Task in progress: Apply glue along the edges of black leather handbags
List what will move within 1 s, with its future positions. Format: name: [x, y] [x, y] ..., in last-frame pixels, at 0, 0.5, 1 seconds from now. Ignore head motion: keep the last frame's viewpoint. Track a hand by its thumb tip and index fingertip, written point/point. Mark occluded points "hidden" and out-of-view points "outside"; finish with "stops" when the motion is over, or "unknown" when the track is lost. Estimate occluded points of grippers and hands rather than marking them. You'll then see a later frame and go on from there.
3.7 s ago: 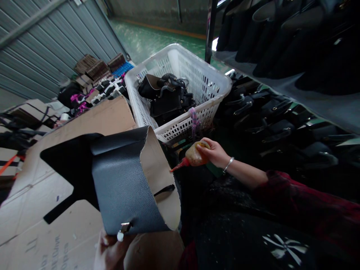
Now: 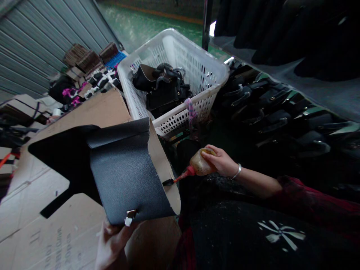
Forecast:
left hand: [140, 216]/[135, 217] [139, 219]/[130, 232] [138, 216]/[133, 222]

